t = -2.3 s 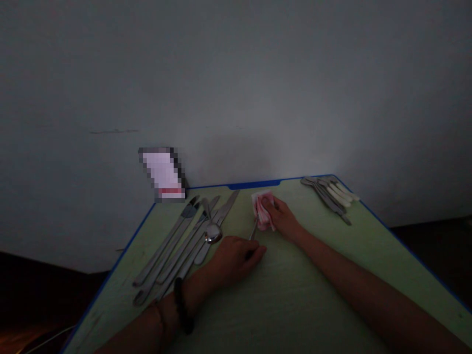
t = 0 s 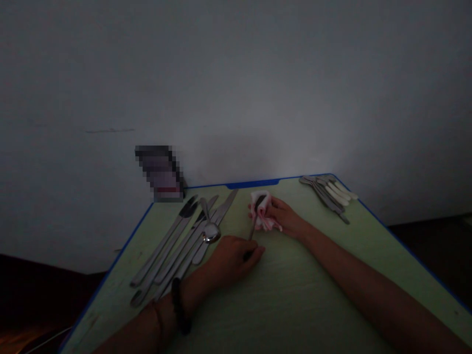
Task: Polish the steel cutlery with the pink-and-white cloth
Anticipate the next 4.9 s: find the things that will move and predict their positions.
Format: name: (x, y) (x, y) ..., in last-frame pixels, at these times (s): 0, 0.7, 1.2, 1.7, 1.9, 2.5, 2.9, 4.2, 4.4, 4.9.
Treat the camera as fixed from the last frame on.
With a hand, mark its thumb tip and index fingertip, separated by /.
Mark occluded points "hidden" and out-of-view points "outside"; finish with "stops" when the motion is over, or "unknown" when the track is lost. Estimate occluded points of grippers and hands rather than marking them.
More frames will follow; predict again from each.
pink-and-white cloth: (263, 213) (265, 203) (268, 201) (268, 203) (267, 202) (266, 203) (266, 204) (268, 200) (259, 200) (269, 194)
steel spoon: (253, 226) (251, 212) (259, 221) (260, 222) (260, 221) (261, 224) (260, 225) (255, 214) (251, 218) (259, 215)
left hand: (263, 251)/(249, 265) (239, 221)/(249, 224) (259, 240)/(263, 244) (177, 183)/(172, 182) (171, 186)/(167, 181) (180, 190)/(178, 182) (219, 207)/(220, 201) (255, 224)/(257, 235) (254, 227)/(257, 235) (259, 230)/(262, 232)
right hand: (260, 213)/(255, 203) (267, 195)/(261, 193) (268, 193)/(262, 194) (267, 196)/(261, 196) (266, 196)/(260, 196) (264, 198)/(258, 198) (264, 197)/(258, 198) (274, 187)/(266, 188) (264, 198)/(260, 195) (273, 190)/(270, 190)

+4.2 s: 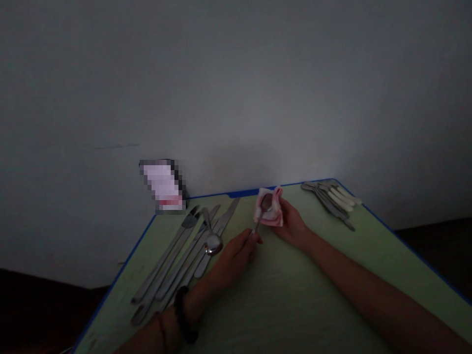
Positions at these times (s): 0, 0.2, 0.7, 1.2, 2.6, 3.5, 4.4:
pink-and-white cloth: (270, 208) (260, 210) (270, 202) (267, 212) (271, 211) (270, 213) (276, 208)
steel spoon: (257, 224) (254, 228) (261, 225) (260, 230) (265, 229) (264, 229) (270, 223)
left hand: (257, 235)/(260, 245) (257, 237)/(260, 246) (261, 241)/(265, 242) (263, 246)/(265, 251) (263, 246)/(259, 260) (262, 247)/(256, 266) (261, 238)/(259, 251)
right hand: (275, 196)/(267, 197) (265, 207)/(261, 204) (274, 199)/(271, 199) (266, 213)/(263, 207) (276, 199)/(268, 204) (273, 200)/(265, 206) (278, 196)/(269, 206)

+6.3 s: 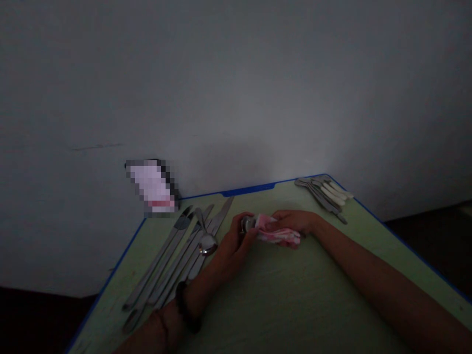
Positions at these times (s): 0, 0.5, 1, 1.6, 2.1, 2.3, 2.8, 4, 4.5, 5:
steel spoon: (268, 231) (258, 225) (260, 230) (260, 237) (260, 241) stops
left hand: (254, 230)/(253, 218) (245, 221)/(244, 219) (251, 226)/(248, 231) (254, 230)/(253, 251) (259, 235)/(250, 256) (259, 235)/(251, 256) (260, 235)/(251, 256) (259, 241)/(258, 252) stops
right hand: (264, 230)/(272, 239) (268, 222)/(272, 233) (267, 226)/(274, 236) (267, 233)/(274, 240) (263, 239)/(270, 248) stops

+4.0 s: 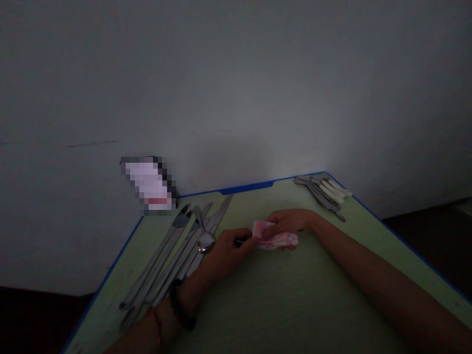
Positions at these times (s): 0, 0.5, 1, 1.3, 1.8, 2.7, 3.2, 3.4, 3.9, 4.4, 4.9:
pink-and-white cloth: (274, 237) (275, 236) (275, 237) (274, 237) (272, 234) (275, 230) (271, 227) stops
steel spoon: (259, 240) (259, 239) (259, 240) (259, 240) (253, 235) (259, 230) (254, 222) stops
left hand: (258, 239)/(257, 250) (258, 239)/(256, 251) (259, 238)/(256, 251) (259, 239)/(255, 253) (248, 224)/(241, 245) (256, 234)/(249, 220) (246, 222)/(235, 201) (243, 220)/(240, 204) (246, 225)/(249, 215) (239, 217)/(240, 216) (244, 222)/(246, 221)
right hand: (261, 238)/(269, 246) (262, 237)/(269, 247) (261, 238)/(270, 246) (261, 238)/(270, 246) (262, 234)/(269, 241) (264, 229)/(269, 235) (262, 223)/(266, 231) stops

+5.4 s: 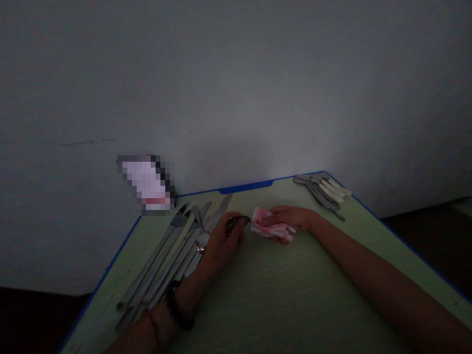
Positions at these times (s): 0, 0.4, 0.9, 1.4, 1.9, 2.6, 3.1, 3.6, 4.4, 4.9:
pink-and-white cloth: (271, 226) (273, 226) (270, 229) (270, 230) (276, 220) (262, 182) (270, 192) (256, 194) (255, 187) (268, 189)
steel spoon: (254, 223) (255, 223) (253, 227) (250, 229) (245, 220) (232, 174) (236, 189) (235, 191) (227, 186) (226, 192)
left hand: (245, 221)/(245, 221) (240, 218)/(248, 224) (250, 228)/(254, 228) (240, 218)/(241, 229) (226, 214)/(225, 220) (213, 156)/(217, 168) (225, 183)/(222, 205) (232, 182)/(221, 207) (222, 182)/(213, 196) (213, 186)/(210, 198)
right hand: (261, 223)/(267, 232) (262, 226)/(265, 233) (259, 230)/(263, 236) (259, 233)/(264, 238) (267, 217)/(271, 227) (255, 176)/(257, 189) (257, 192)/(262, 201) (244, 196)/(251, 206) (248, 192)/(246, 198) (263, 194)/(259, 198)

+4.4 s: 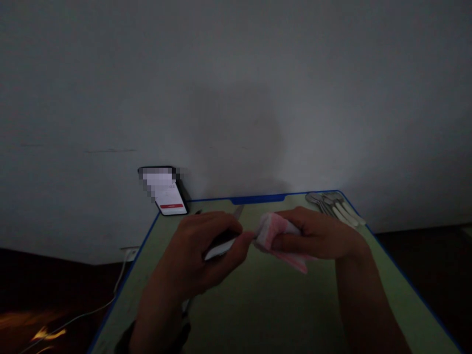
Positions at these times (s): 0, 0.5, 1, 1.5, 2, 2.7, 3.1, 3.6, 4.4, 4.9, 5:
pink-and-white cloth: (280, 239) (290, 235) (280, 237) (293, 231) (289, 232) (287, 232) (286, 232) (285, 232) (287, 231) (279, 229) (277, 229)
steel spoon: (252, 237) (248, 235) (260, 235) (247, 230) (247, 231) (256, 232) (256, 231) (255, 232) (255, 231) (248, 228) (247, 227)
left hand: (249, 236)/(239, 249) (238, 233)/(234, 244) (260, 233)/(252, 244) (234, 224)/(228, 238) (238, 224)/(231, 242) (248, 225)/(238, 247) (248, 225)/(238, 248) (248, 225)/(236, 248) (248, 223)/(238, 245) (239, 220)/(232, 239) (236, 219)/(230, 236)
right hand: (274, 249)/(269, 247) (285, 243)/(278, 239) (270, 246)/(269, 246) (286, 235)/(277, 234) (283, 239)/(278, 238) (281, 240)/(272, 237) (281, 241)/(271, 237) (280, 240)/(272, 238) (279, 240)/(272, 237) (274, 237)/(270, 237) (272, 236)/(267, 236)

